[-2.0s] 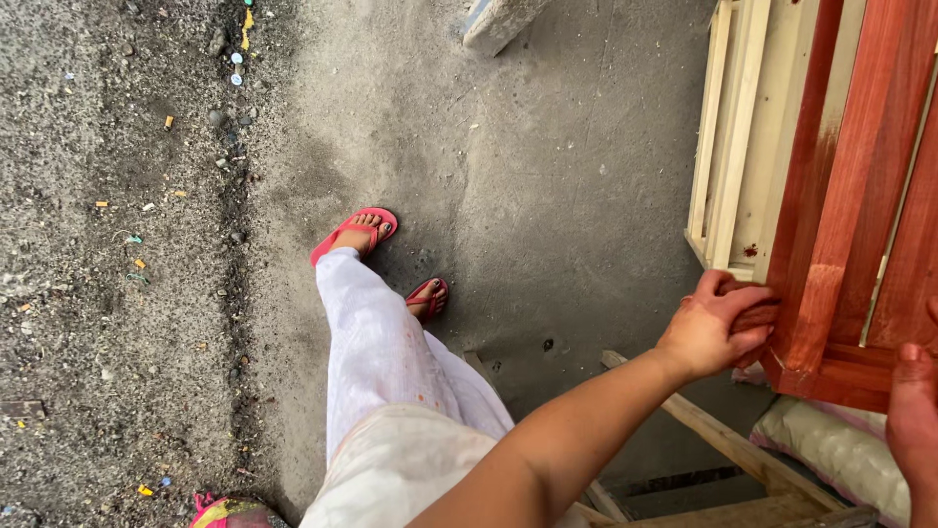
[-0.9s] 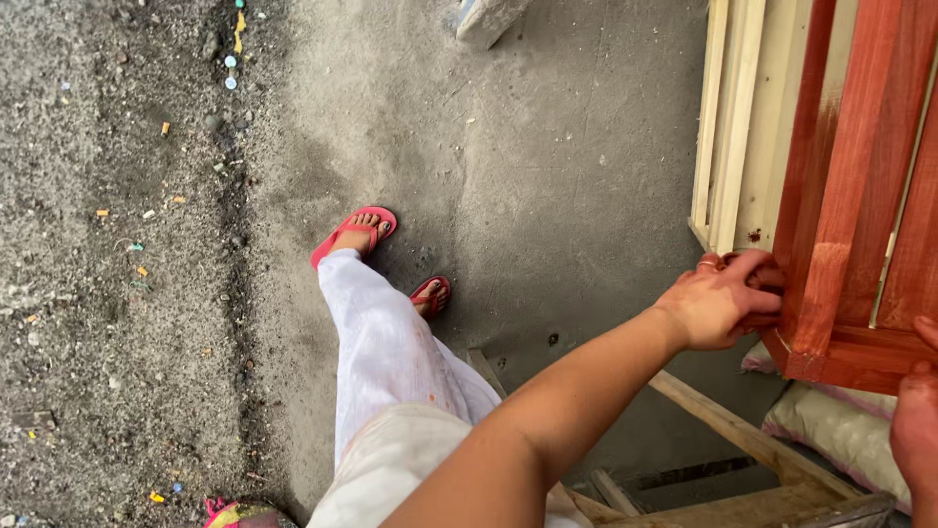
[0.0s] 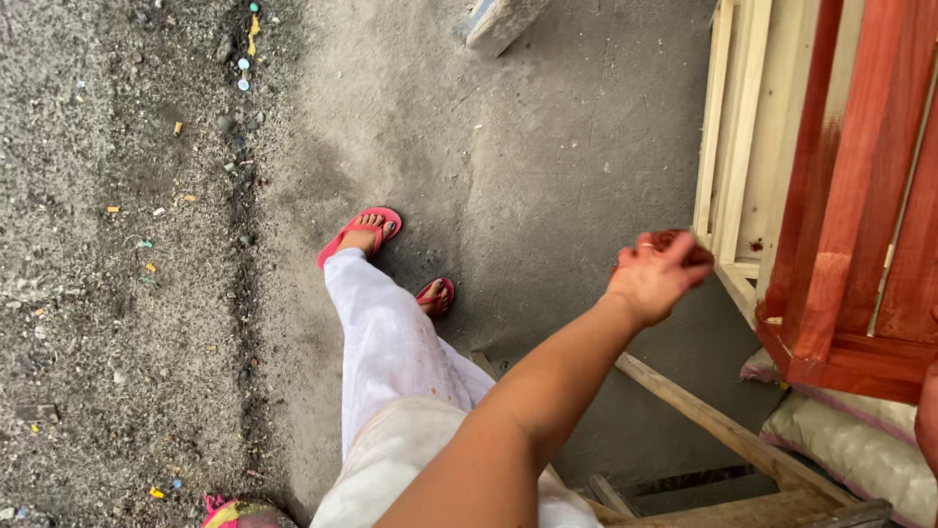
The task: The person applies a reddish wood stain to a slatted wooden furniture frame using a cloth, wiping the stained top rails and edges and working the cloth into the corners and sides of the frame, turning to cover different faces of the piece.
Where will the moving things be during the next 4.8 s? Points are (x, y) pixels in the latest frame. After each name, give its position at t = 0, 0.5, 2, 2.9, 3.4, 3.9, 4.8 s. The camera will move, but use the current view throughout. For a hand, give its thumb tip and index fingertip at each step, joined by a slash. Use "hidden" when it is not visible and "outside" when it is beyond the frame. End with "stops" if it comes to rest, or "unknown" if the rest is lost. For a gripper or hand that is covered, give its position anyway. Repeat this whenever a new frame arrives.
red-stained cloth rag: (676, 249) (757, 285) (679, 281) (769, 264) (819, 144) (810, 183) (834, 109)
left hand: (670, 291)/(707, 278) (748, 324)/(773, 278) (686, 277)/(674, 243) (780, 231)/(768, 225) (825, 105)/(787, 111) (801, 148)/(785, 158) (817, 70)/(790, 92)
right hand: (916, 369)/(903, 343) (913, 357)/(903, 332) outside outside outside outside outside

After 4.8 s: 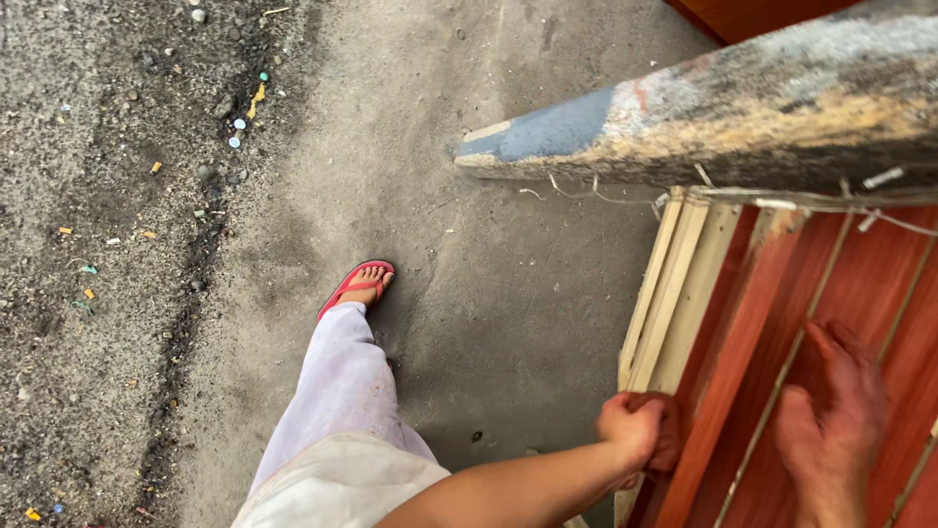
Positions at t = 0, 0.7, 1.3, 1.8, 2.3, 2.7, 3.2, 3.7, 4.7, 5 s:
red-stained cloth rag: (661, 431) (662, 400) (725, 251) (623, 478) outside outside outside outside outside outside
left hand: (655, 400)/(643, 396) (668, 372)/(668, 363) (718, 230)/(702, 222) (626, 459)/(626, 446) outside/(561, 523) outside outside outside outside outside
right hand: (806, 383)/(822, 329) (819, 407)/(825, 347) (772, 438)/(777, 389) outside/(794, 527) outside outside outside outside outside outside

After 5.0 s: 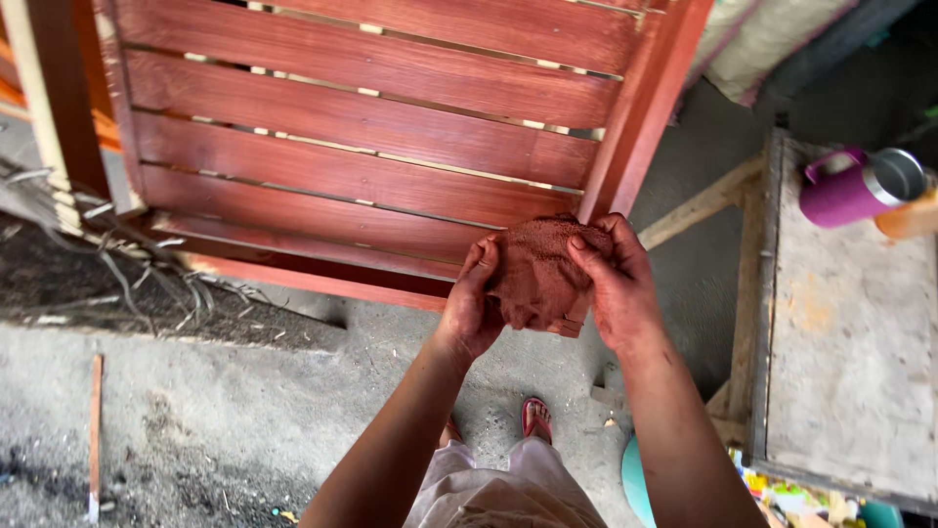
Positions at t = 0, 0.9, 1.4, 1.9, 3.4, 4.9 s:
red-stained cloth rag: (539, 271) (698, 424) (631, 429) (622, 456) (515, 323) (516, 331)
left hand: (490, 244)/(508, 232) (655, 395)/(645, 410) (673, 383)/(668, 359) (654, 428)/(648, 402) (494, 351)/(490, 358) (494, 361)/(488, 355)
right hand: (577, 242)/(586, 240) (752, 449)/(772, 447) (645, 446)/(662, 435) (648, 453)/(637, 427) (503, 343)/(523, 335) (509, 366)/(519, 367)

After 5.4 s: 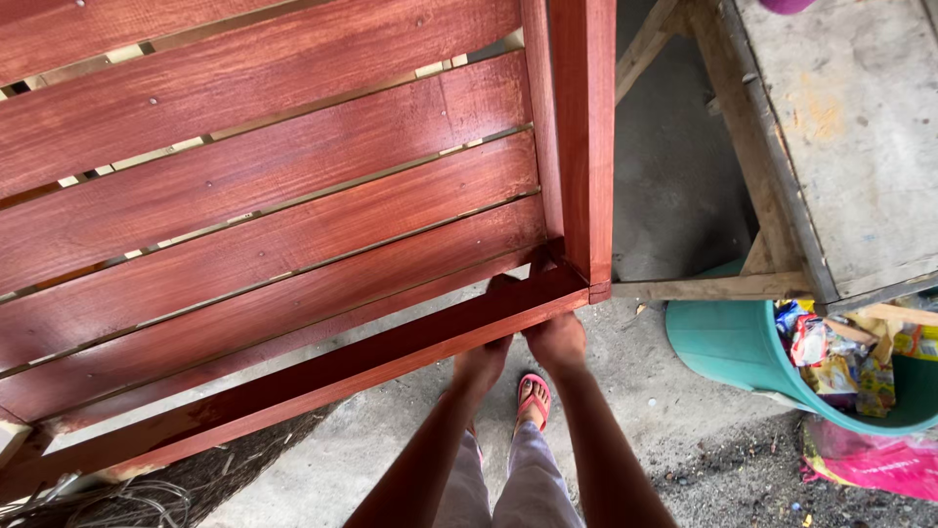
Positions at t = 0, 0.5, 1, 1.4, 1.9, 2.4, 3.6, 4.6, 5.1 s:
red-stained cloth rag: (520, 279) (617, 312) (564, 312) (600, 269) (596, 274) (579, 277) (569, 311) (444, 334) (355, 202)
left hand: (510, 328)/(500, 317) (598, 359)/(586, 325) (576, 311)/(563, 296) (581, 290)/(564, 280) (584, 302)/(557, 281) (583, 293)/(556, 269) (546, 322)/(526, 310) (425, 338)/(384, 339) (352, 210)/(324, 198)
right hand: (522, 315)/(532, 294) (649, 269)/(646, 280) (578, 237)/(562, 221) (627, 233)/(595, 228) (619, 253)/(587, 234) (577, 200)/(566, 200) (596, 291)/(596, 246) (499, 308)/(500, 289) (435, 164)/(396, 127)

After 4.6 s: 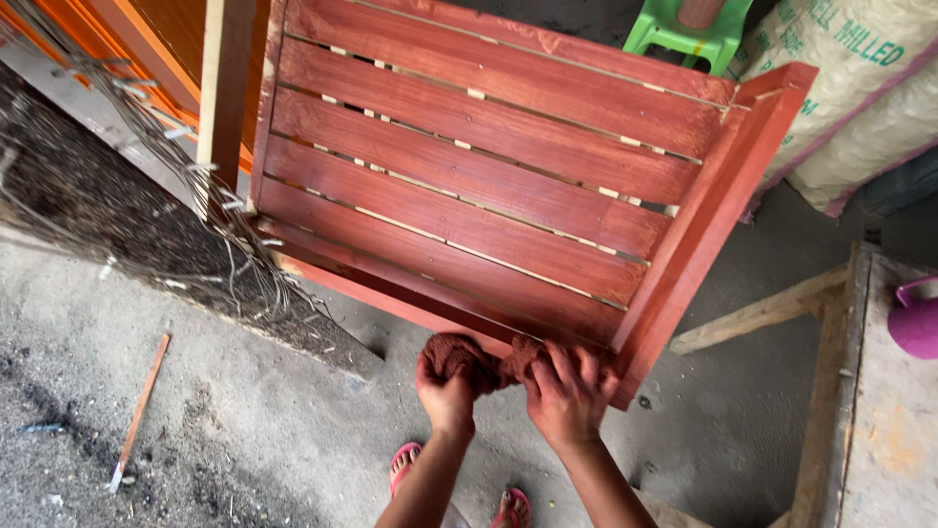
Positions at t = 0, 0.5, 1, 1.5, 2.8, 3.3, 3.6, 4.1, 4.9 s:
red-stained cloth rag: (481, 364) (501, 243) (543, 89) outside outside outside outside outside outside
left hand: (466, 358)/(442, 338) (496, 245)/(488, 229) (517, 84)/(512, 67) outside outside outside outside outside outside
right hand: (529, 376)/(539, 363) (560, 256)/(555, 222) (622, 92)/(616, 59) outside outside outside outside outside outside

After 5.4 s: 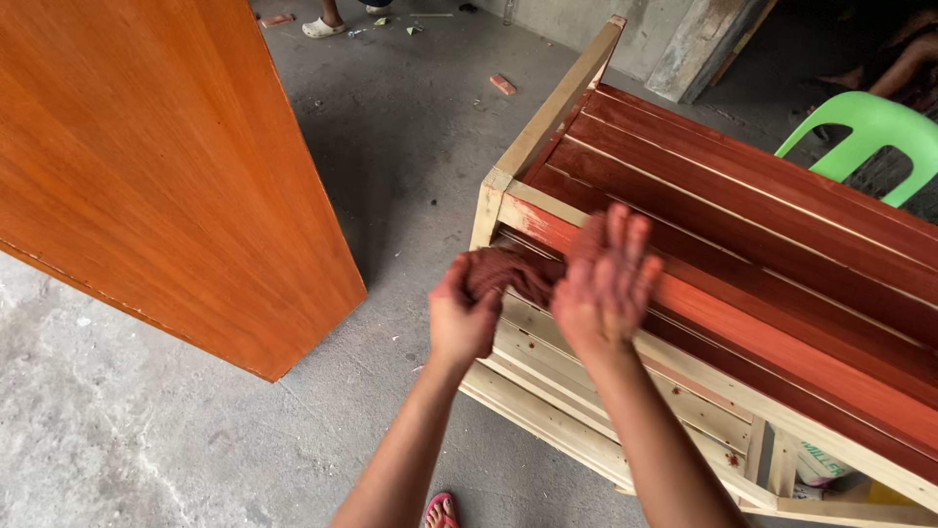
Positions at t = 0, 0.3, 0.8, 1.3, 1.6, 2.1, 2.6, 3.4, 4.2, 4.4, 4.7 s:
red-stained cloth rag: (513, 274) (503, 276) (470, 274) (474, 233) (487, 250) (575, 285) (490, 273) (688, 359) (442, 286) (479, 290) (581, 309)
left hand: (499, 287)/(491, 256) (499, 289)/(489, 262) (471, 290)/(456, 260) (477, 235)/(464, 215) (482, 253)/(465, 235) (548, 282)/(535, 260) (478, 273)/(461, 255) (670, 360)/(660, 331) (440, 292)/(425, 284) (483, 299)/(470, 289) (560, 316)/(550, 293)
right hand: (586, 263)/(597, 234) (551, 240)/(558, 232) (500, 253)/(504, 232) (525, 195)/(502, 160) (539, 230)/(515, 194) (641, 273)/(611, 242) (524, 212)/(502, 186) (766, 366)/(763, 304) (455, 205)/(444, 154) (501, 223)/(493, 179) (644, 281)/(641, 247)

